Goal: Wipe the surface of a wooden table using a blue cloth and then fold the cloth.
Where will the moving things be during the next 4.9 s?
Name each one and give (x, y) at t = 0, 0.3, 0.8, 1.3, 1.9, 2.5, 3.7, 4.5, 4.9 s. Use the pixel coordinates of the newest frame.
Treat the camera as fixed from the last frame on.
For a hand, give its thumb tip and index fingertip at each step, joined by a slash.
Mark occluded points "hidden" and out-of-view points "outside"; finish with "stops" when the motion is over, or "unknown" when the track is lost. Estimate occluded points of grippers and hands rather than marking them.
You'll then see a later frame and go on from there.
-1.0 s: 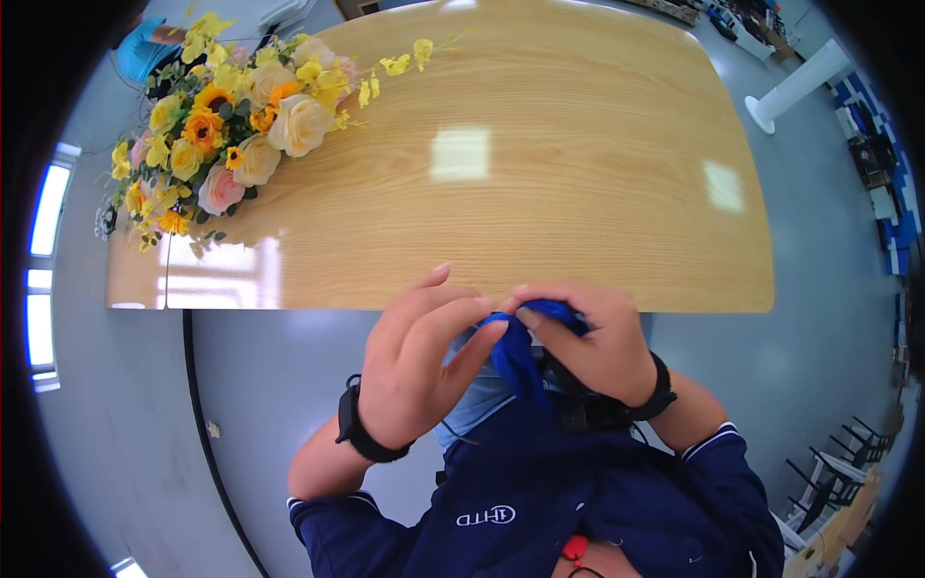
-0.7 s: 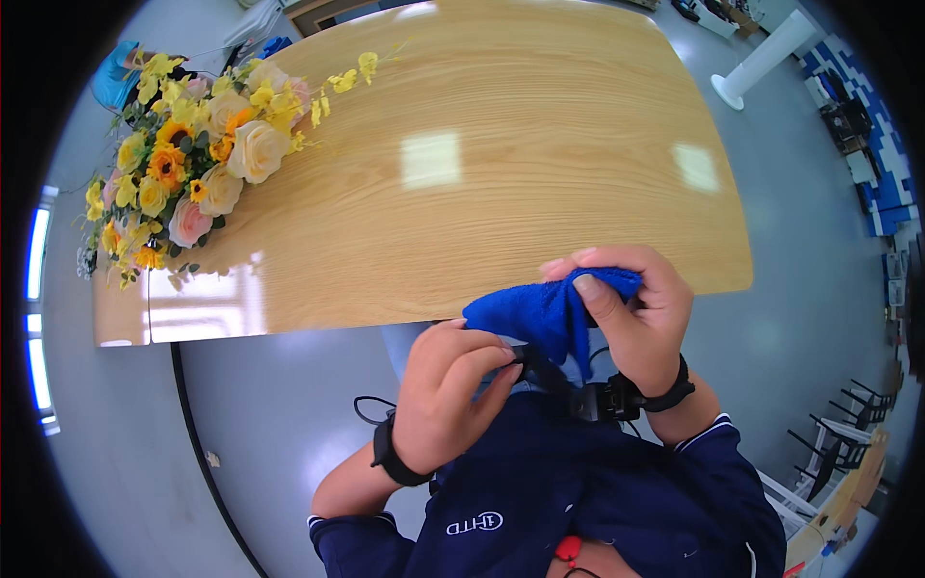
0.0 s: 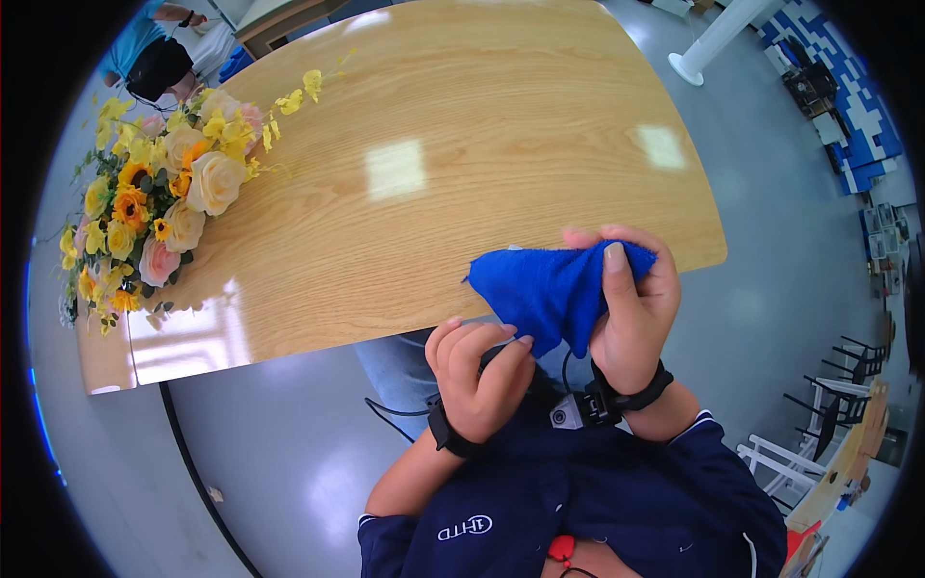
blue cloth: (552, 289) (564, 291) (564, 286) (560, 282) (550, 296) (504, 331) (503, 262) stops
left hand: (514, 347)/(520, 337) (513, 345)/(498, 333) (520, 363)/(524, 360) (535, 349)/(517, 333) (446, 358)/(435, 359) (397, 384)/(399, 377) (448, 353)/(458, 344) (446, 343)/(454, 323) (445, 346)/(454, 324)
right hand: (610, 248)/(608, 227) (610, 251)/(622, 236) (615, 237)/(623, 222) (615, 240)/(623, 225) (605, 274)/(625, 254) (593, 331)/(586, 310) (595, 315)/(591, 299) (583, 302)/(581, 284) (579, 299)/(577, 283)

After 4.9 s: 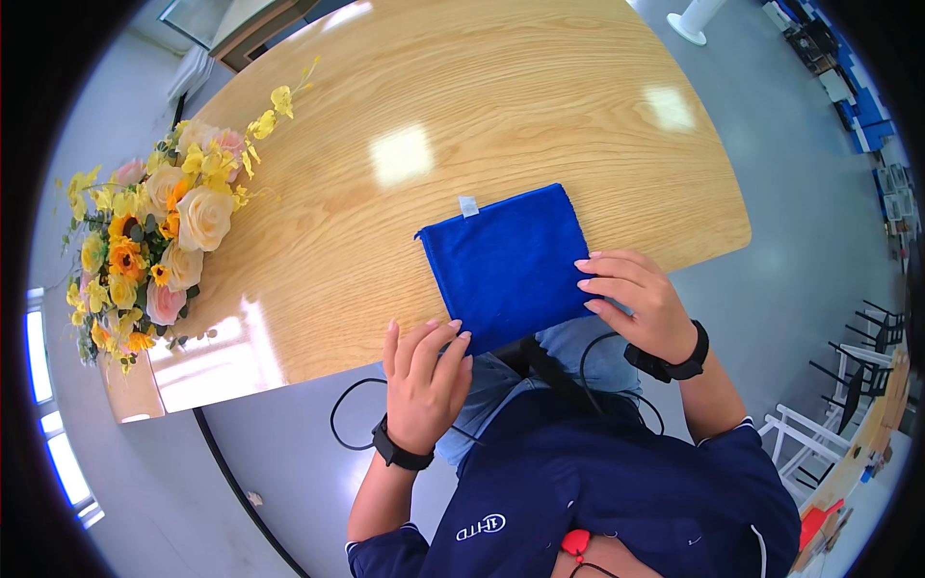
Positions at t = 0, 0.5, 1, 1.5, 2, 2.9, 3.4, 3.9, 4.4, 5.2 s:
left hand: (459, 357)/(466, 336) (456, 357)/(462, 336) (459, 350)/(468, 338) (459, 354)/(466, 340) (460, 354)/(471, 352) (449, 326)/(432, 302) (453, 324)/(458, 312) (467, 334)/(462, 310) (460, 338)/(459, 317) (452, 327)/(447, 306)
right hand: (597, 300)/(593, 284) (595, 300)/(591, 283) (594, 302)/(591, 286) (583, 331)/(583, 306) (597, 311)/(589, 297) (591, 275)/(589, 259) (586, 261)/(592, 250) (593, 267)/(587, 259) (590, 301)/(578, 265) (589, 286)/(587, 266)

